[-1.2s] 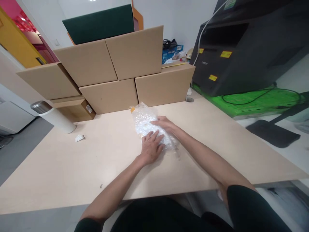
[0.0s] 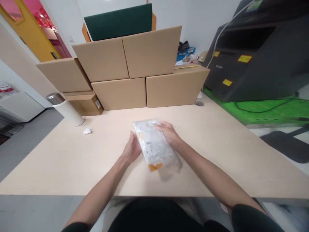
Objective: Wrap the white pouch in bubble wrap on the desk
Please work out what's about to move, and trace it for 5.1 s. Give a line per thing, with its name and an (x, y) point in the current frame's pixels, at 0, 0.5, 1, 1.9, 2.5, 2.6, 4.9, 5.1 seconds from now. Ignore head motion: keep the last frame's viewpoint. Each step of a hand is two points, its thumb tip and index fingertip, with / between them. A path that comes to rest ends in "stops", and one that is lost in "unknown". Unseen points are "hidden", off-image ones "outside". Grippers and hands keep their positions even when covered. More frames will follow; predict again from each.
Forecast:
white pouch with yellow circles: (154, 144) (153, 141) (149, 140) (150, 140) (149, 139) (149, 139) hidden (136, 132)
clear bubble wrap sheet: (155, 146) (155, 143) (152, 143) (152, 145) (151, 144) (151, 143) hidden (153, 137)
left hand: (134, 130)/(147, 130) (137, 130)/(144, 135) (140, 136)/(135, 124) (146, 155)/(142, 129) (145, 154)/(140, 127) (145, 153)/(140, 126) unknown
right hand: (153, 125)/(158, 127) (153, 124)/(159, 124) (154, 126)/(151, 123) (156, 150)/(151, 125) stops

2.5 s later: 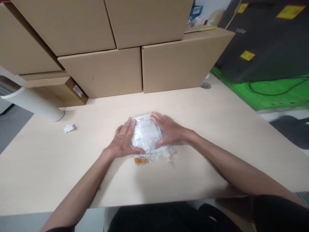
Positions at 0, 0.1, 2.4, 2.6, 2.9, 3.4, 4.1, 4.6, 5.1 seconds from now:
white pouch with yellow circles: (147, 134) (147, 134) hidden (130, 129) (132, 132) (88, 145) (108, 148) (107, 150) (114, 149)
clear bubble wrap sheet: (149, 139) (149, 138) hidden (152, 133) (162, 130) (149, 134) (161, 137) (159, 143) (156, 143)

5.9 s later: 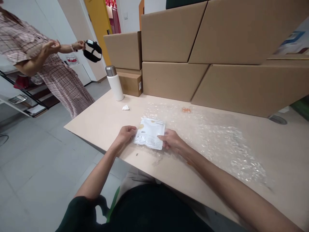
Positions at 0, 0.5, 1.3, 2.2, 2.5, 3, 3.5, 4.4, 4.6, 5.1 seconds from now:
white pouch with yellow circles: (151, 133) (150, 133) (181, 140) (216, 143) (219, 143) (209, 146) (195, 160) (201, 159) (203, 156) (194, 147)
clear bubble wrap sheet: (203, 142) (202, 141) (206, 138) (215, 136) (212, 136) (202, 136) (182, 140) (192, 158) (191, 157) (187, 150)
left hand: (138, 131)/(137, 131) (142, 131)/(138, 132) (193, 148)/(190, 143) (220, 145)/(221, 135) (230, 159)/(227, 148) (208, 157)/(211, 148) unknown
right hand: (156, 136)/(158, 134) (154, 138)/(152, 137) (198, 141)/(194, 137) (230, 135)/(212, 136) (249, 145)/(244, 143) (214, 132)/(214, 132) (209, 144)/(198, 133) (216, 145)/(208, 139) (217, 137)/(210, 133) (210, 131)/(205, 133)

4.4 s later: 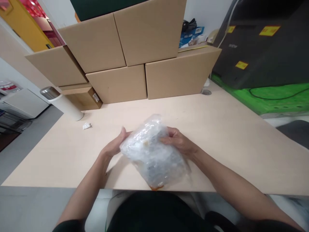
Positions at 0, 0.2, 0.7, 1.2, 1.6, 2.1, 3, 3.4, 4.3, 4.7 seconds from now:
white pouch with yellow circles: (154, 157) (156, 153) (152, 146) (148, 141) (148, 141) (148, 140) (148, 140) (148, 140) (135, 138) (129, 137)
clear bubble wrap sheet: (156, 155) (157, 153) (153, 147) (149, 144) (149, 143) (149, 142) (148, 142) (148, 143) (135, 133) (146, 136)
left hand: (126, 128)/(143, 135) (118, 139)/(142, 135) (133, 135)/(141, 130) (139, 136)/(141, 127) (144, 155)/(141, 128) (143, 158)/(140, 127) (142, 158)/(141, 128) (142, 156)/(137, 126) unknown
right hand: (160, 139)/(156, 136) (160, 131)/(158, 129) (157, 127)/(158, 129) (152, 134)/(148, 126) (152, 154)/(149, 125) (153, 155)/(150, 126) (154, 154)/(151, 126) (153, 146)/(155, 124) (168, 125)/(170, 121) (184, 114)/(187, 112)

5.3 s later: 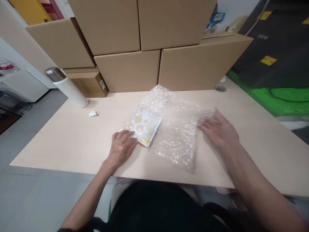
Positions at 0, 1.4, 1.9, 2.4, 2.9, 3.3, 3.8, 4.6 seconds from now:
white pouch with yellow circles: (145, 127) (136, 130) (120, 131) (121, 129) (147, 128) (143, 128) (174, 120) (171, 131)
clear bubble wrap sheet: (167, 128) (158, 131) (161, 129) (152, 123) (161, 118) (161, 121) (172, 112) (166, 122)
left hand: (136, 143)/(138, 141) (123, 132)/(121, 137) (106, 132)/(104, 132) (104, 131)/(113, 130) (156, 141)/(152, 133) (131, 128)/(125, 121) (188, 137)/(186, 121) (166, 138)/(168, 120)
right hand: (211, 110)/(209, 115) (153, 135)/(154, 125) (123, 141)/(120, 135) (124, 133)/(120, 132) (160, 124)/(158, 119) (149, 127)/(149, 133) (188, 123)/(183, 122) (172, 119)/(166, 111)

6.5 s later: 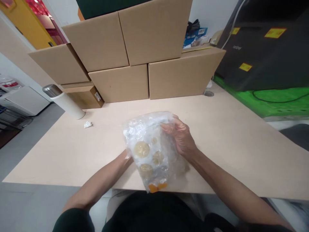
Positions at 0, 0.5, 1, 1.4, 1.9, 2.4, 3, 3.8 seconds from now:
white pouch with yellow circles: (152, 151) (154, 138) (152, 136) (151, 135) (151, 136) (152, 137) (151, 136) (148, 132)
clear bubble wrap sheet: (154, 151) (156, 139) (154, 137) (152, 138) (153, 138) (153, 139) (153, 138) (150, 133)
right hand: (160, 126)/(163, 122) (164, 119)/(168, 122) (159, 124)/(166, 112) (154, 147)/(153, 124) (157, 150)/(154, 128) (162, 156)/(157, 125) (161, 152)/(160, 124) (161, 129)/(164, 122)

